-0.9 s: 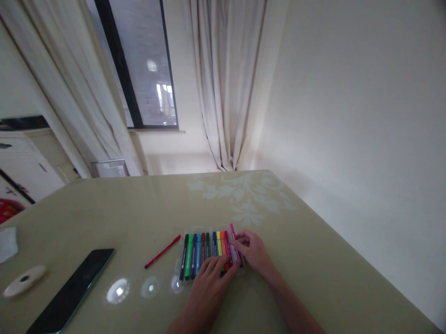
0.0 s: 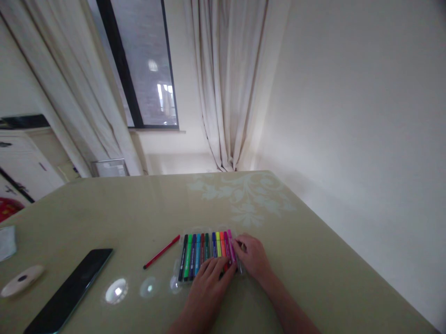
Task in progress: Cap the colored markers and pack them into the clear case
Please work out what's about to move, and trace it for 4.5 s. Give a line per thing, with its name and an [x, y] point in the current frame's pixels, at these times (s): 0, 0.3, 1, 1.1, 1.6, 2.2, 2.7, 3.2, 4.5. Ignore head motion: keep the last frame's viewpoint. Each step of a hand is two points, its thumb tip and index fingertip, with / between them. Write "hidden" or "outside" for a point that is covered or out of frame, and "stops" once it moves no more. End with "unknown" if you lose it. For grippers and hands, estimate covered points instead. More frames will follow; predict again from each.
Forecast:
red marker: [162, 252] [162, 252] [179, 239] [191, 244] [219, 261] [220, 254] [241, 248] [237, 251] hidden
left hand: [222, 275]/[236, 264] [224, 276]/[236, 263] [178, 245]/[179, 248] [193, 251]/[193, 246] [219, 273]/[218, 257] [220, 263]/[220, 255] [226, 284]/[239, 266] [232, 283]/[242, 269] [211, 258]/[208, 236]
right hand: [234, 240]/[233, 248] [233, 239]/[235, 253] [235, 235]/[229, 232] [233, 236]/[228, 231] [235, 234]/[231, 230] [225, 248]/[222, 248] [238, 234]/[237, 235] [238, 242]/[236, 244] [219, 271]/[213, 245]

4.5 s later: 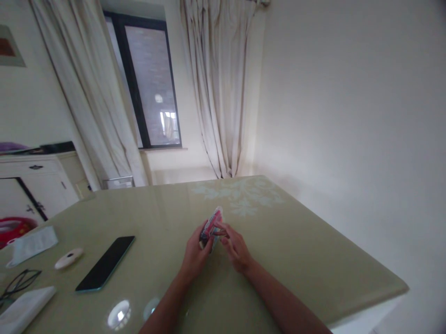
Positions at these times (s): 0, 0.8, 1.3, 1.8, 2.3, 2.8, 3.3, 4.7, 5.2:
clear plastic marker case: [212, 228] [219, 230] [216, 233] [229, 241] [252, 227] [268, 216] stops
left hand: [214, 236]/[211, 222] [218, 240]/[218, 225] [220, 241]/[219, 225] [212, 238]/[213, 230] [209, 238]/[211, 228] [225, 256]/[230, 244] [221, 258]/[231, 242] [219, 240]/[219, 224] [217, 237]/[215, 238]
right hand: [220, 240]/[215, 223] [229, 237]/[220, 220] [231, 231]/[224, 216] [238, 228]/[235, 220] [241, 232]/[238, 223] [220, 243]/[215, 230] [203, 247]/[198, 239] [223, 223]/[224, 209] [258, 213]/[270, 208]

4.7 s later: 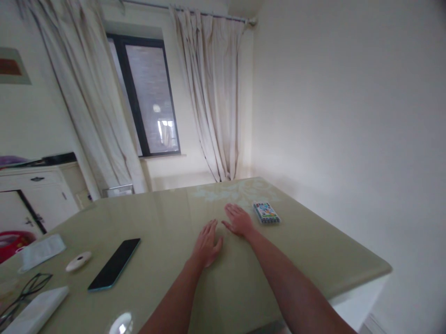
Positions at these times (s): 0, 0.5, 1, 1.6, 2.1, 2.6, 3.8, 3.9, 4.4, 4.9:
clear plastic marker case: [266, 213] [264, 211] [229, 215] [205, 226] [200, 231] [201, 231] [215, 226] [214, 227] [215, 223] [218, 227]
left hand: [220, 238]/[220, 223] [218, 235]/[217, 236] [216, 234]/[214, 241] [200, 222]/[200, 225] [189, 221]/[186, 219] [190, 221]/[188, 218] [218, 246]/[203, 217] [217, 247]/[203, 217] [217, 239]/[205, 218] [198, 223]/[190, 220]
right hand: [224, 221]/[223, 209] [256, 211]/[267, 206] [226, 220]/[233, 208] [205, 234]/[211, 214] [205, 231]/[208, 234] [207, 227]/[208, 227] [221, 216]/[224, 216] [221, 216]/[224, 216] [229, 211]/[222, 216] [232, 219]/[231, 213]

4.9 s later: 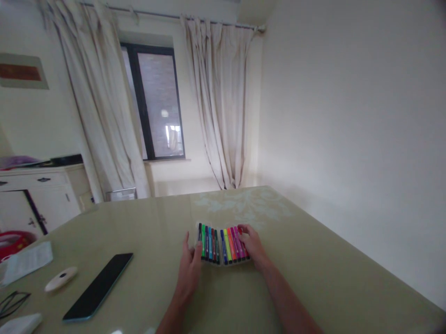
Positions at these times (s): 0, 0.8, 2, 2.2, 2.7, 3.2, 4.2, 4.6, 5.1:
clear plastic marker case: [222, 246] [251, 258] stops
red marker: [245, 242] [274, 254] stops
pink marker: [241, 243] [270, 255] stops
black and green marker pair: [202, 240] [231, 269] [234, 250] [218, 243] [192, 249] [197, 264] stops
dark blue and light blue marker pair: [209, 244] hidden [240, 268] [240, 268] [241, 267] [241, 266] [187, 252] [190, 266] [190, 266]
brown and dark green marker pair: [215, 246] hidden hidden hidden hidden hidden [248, 272] [248, 272] [249, 258]
navy and yellow marker pair: [226, 246] [255, 253] [266, 266] stops
orange and purple marker pair: [234, 244] [264, 255] stops
left hand: [199, 239]/[190, 233] [232, 284]/[235, 276] [227, 272]/[223, 245] [208, 265]/[214, 243] [203, 257]/[204, 249] [234, 284]/[233, 268] [181, 255]/[182, 254] [226, 272]/[224, 254] [228, 272]/[226, 257]
right hand: [238, 234]/[237, 227] [224, 243]/[222, 246] [232, 227]/[233, 237] [225, 231]/[223, 240] [226, 242]/[227, 243] [229, 234]/[231, 237] [238, 232]/[238, 240] [234, 238]/[237, 242] [246, 221]/[249, 236]

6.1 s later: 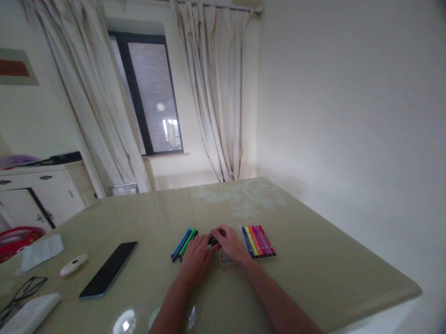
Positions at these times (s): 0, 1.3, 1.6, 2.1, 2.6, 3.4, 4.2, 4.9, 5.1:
brown and dark green marker pair: [214, 240] [190, 241] [183, 245] stops
navy and yellow marker pair: [249, 242] [249, 242] [249, 242] [251, 250] [243, 253] [215, 242] [194, 240] [187, 246] [187, 246]
left hand: [211, 244]/[213, 233] [188, 241]/[183, 236] [227, 258]/[226, 240] [231, 264]/[230, 248] [177, 233]/[169, 233] [224, 247]/[223, 232] [194, 243]/[195, 238] [234, 264]/[234, 252] [230, 261]/[232, 253]
right hand: [212, 229]/[212, 236] [241, 223]/[243, 228] [240, 223]/[242, 227] [240, 216]/[242, 224] [241, 214]/[245, 226] [222, 218]/[223, 231] [246, 221]/[247, 228] stops

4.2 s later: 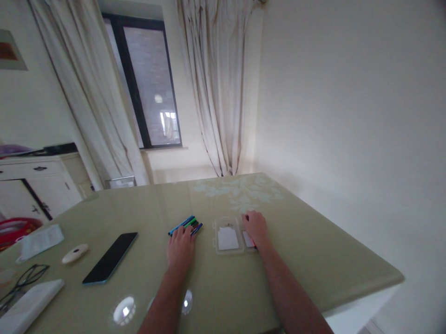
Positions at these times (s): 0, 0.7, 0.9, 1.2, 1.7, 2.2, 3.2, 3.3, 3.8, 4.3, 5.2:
red marker: [262, 234] [262, 234] [262, 234] [262, 234] [262, 234] [262, 234] hidden hidden hidden [264, 246] [241, 238]
pink marker: [258, 234] [258, 234] [258, 234] [258, 234] [258, 234] [258, 234] hidden hidden hidden [260, 245] [238, 237]
orange and purple marker pair: [254, 240] [254, 240] [254, 240] [255, 240] [242, 232] [224, 230] [200, 232] [197, 232] [186, 240] stops
left hand: [193, 234]/[194, 230] [232, 254]/[232, 243] [228, 251]/[230, 244] [227, 251]/[230, 244] [231, 251]/[228, 237] [219, 238]/[224, 224] [196, 235]/[196, 235] [194, 234]/[193, 235] [228, 256]/[228, 243] [226, 254]/[227, 242] [232, 253]/[232, 242]
right hand: [244, 214]/[244, 221] [244, 215]/[245, 220] [242, 212]/[243, 218] [242, 207]/[248, 217] [249, 200]/[251, 215] [226, 209]/[226, 222] [250, 215]/[250, 221] [250, 215]/[250, 221] [250, 216]/[249, 222] [242, 208]/[250, 218] [246, 206]/[248, 221]

